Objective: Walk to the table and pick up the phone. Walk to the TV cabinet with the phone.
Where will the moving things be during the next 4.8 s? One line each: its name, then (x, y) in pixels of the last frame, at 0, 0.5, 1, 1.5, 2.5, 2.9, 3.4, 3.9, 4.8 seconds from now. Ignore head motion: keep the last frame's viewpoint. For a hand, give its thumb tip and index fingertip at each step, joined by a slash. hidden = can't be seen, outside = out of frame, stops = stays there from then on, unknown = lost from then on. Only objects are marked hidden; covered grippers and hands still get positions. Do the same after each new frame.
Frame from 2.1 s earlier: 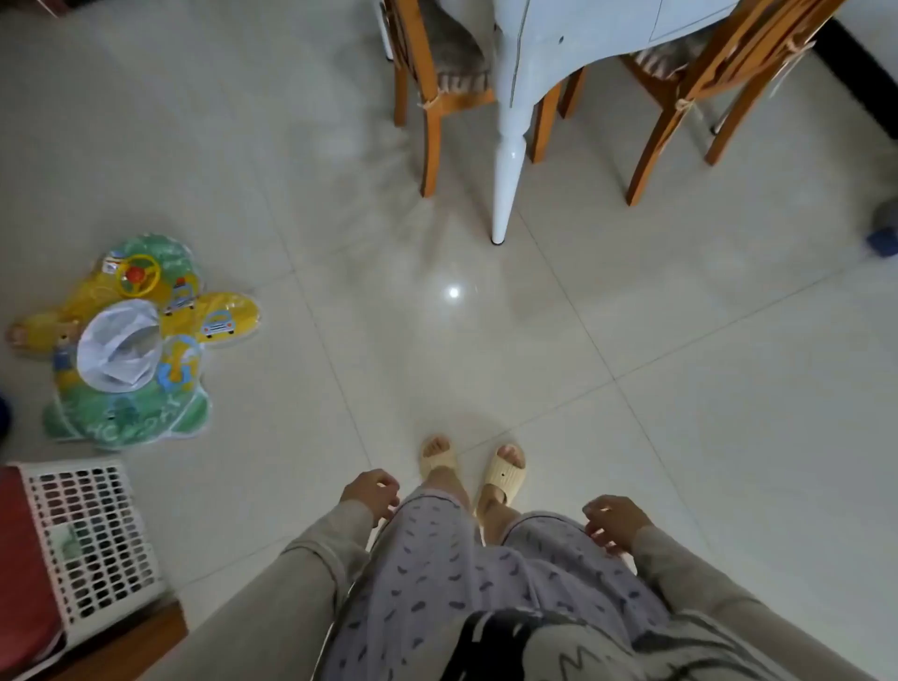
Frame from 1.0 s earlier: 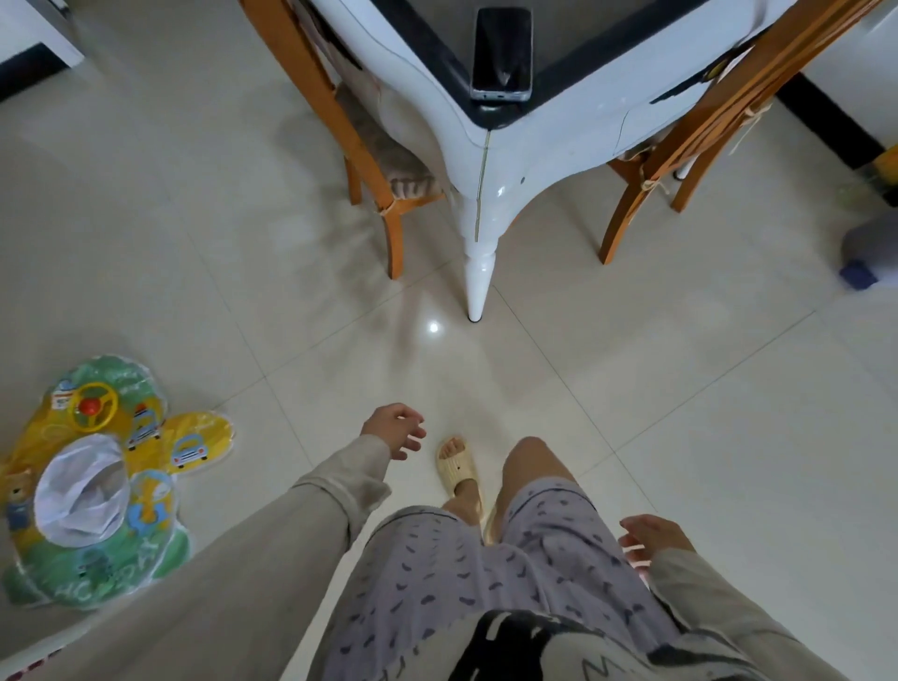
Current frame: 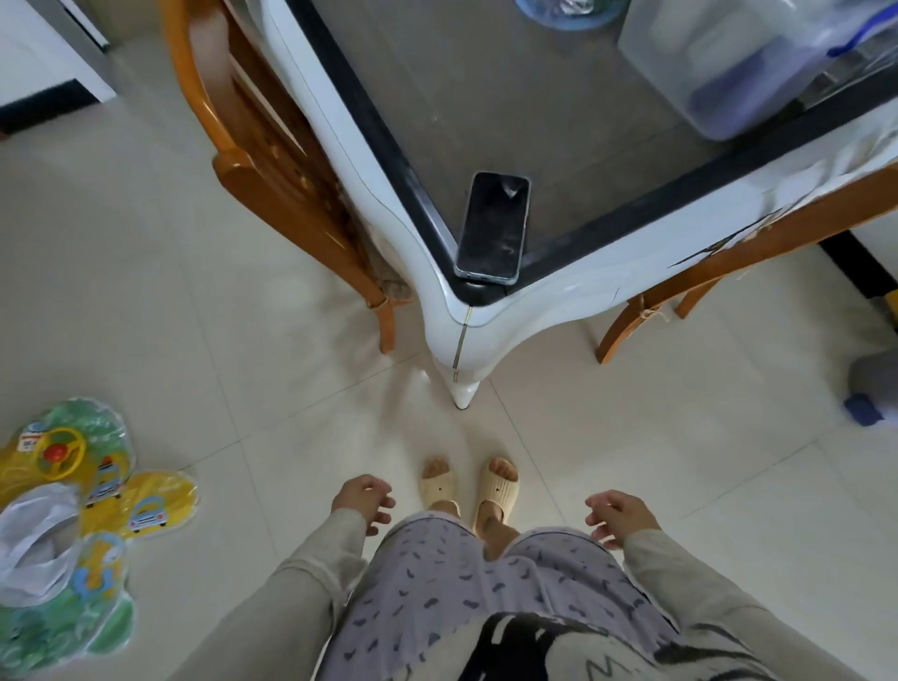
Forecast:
black smartphone: (494, 227) (494, 227) (501, 223) (470, 286) (433, 452) (501, 485) (636, 680) outside outside
left hand: (383, 492)/(393, 496) (497, 244)/(461, 228) (515, 239)/(463, 207) (480, 295)/(450, 278) (429, 469)/(430, 439) (492, 497)/(499, 472) (617, 676)/(645, 677) outside outside
right hand: (595, 504)/(584, 507) (599, 490)/(590, 491) (608, 487)/(598, 486) (616, 476)/(607, 476) (664, 542)/(655, 533) outside outside outside outside

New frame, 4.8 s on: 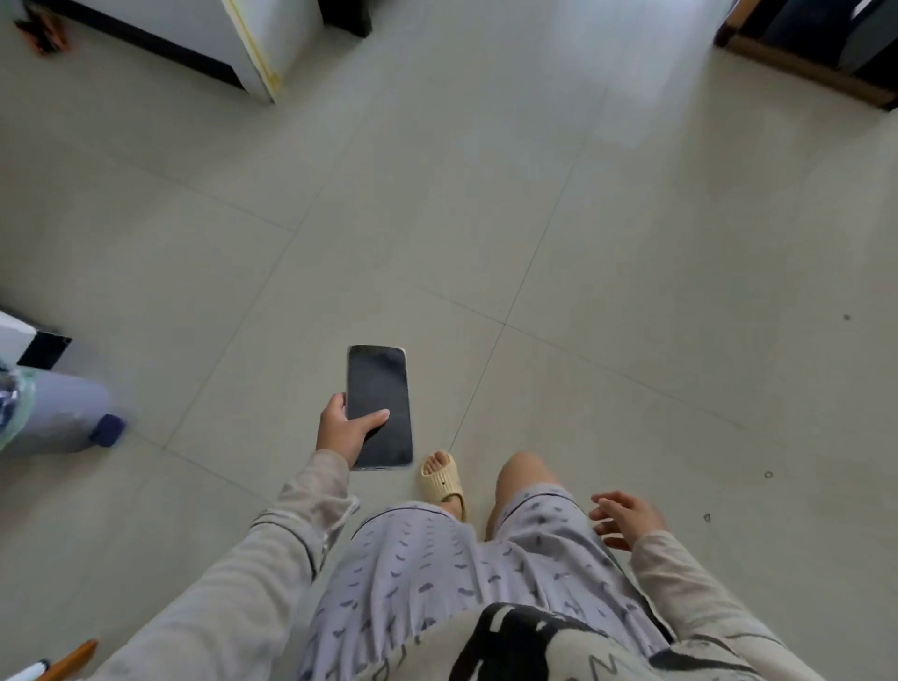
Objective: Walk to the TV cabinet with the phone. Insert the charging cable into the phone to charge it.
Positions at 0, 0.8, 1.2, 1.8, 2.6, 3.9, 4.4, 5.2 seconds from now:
black smartphone: (379, 406) (440, 229) (437, 124) outside outside outside outside outside
left hand: (386, 411)/(367, 398) (448, 230)/(432, 227) (443, 124)/(429, 123) outside outside outside outside outside
right hand: (600, 505)/(589, 500) (618, 197)/(607, 195) (605, 116)/(596, 116) (619, 37)/(611, 38) outside outside outside outside

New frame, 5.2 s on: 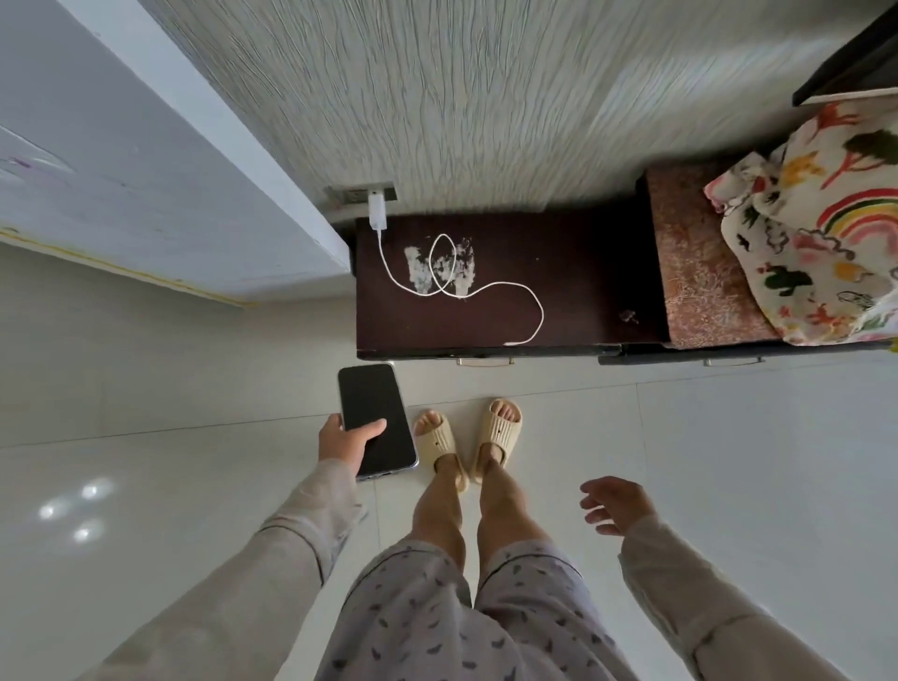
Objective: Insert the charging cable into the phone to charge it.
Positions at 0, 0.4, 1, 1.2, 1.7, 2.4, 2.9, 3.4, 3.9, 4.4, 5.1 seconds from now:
black smartphone: (377, 420) (414, 365) (416, 346) (413, 342) (430, 319) (423, 307) (417, 311) (405, 289) (454, 292) (457, 296) (459, 298)
white charging cable: (455, 295) (455, 295) (449, 295) (451, 291) (431, 280) (430, 281) (431, 284) (448, 300) (479, 290) (479, 296) (432, 297)
left hand: (383, 422)/(369, 422) (418, 369)/(411, 368) (418, 349)/(417, 349) (415, 342)/(413, 343) (427, 321)/(430, 324) (428, 308)/(418, 312) (422, 309)/(415, 311) (412, 292)/(403, 288) (460, 303)/(451, 294) (463, 306)/(452, 295) (447, 322)/(450, 318)
right hand: (591, 492)/(583, 493) (550, 376)/(540, 378) (515, 343)/(510, 339) (519, 338)/(516, 336) (462, 330)/(461, 333) (460, 331)/(458, 349) (456, 325)/(450, 339) (494, 339)/(488, 342) (512, 320)/(502, 312) (504, 328)/(503, 323) (515, 347)/(512, 345)

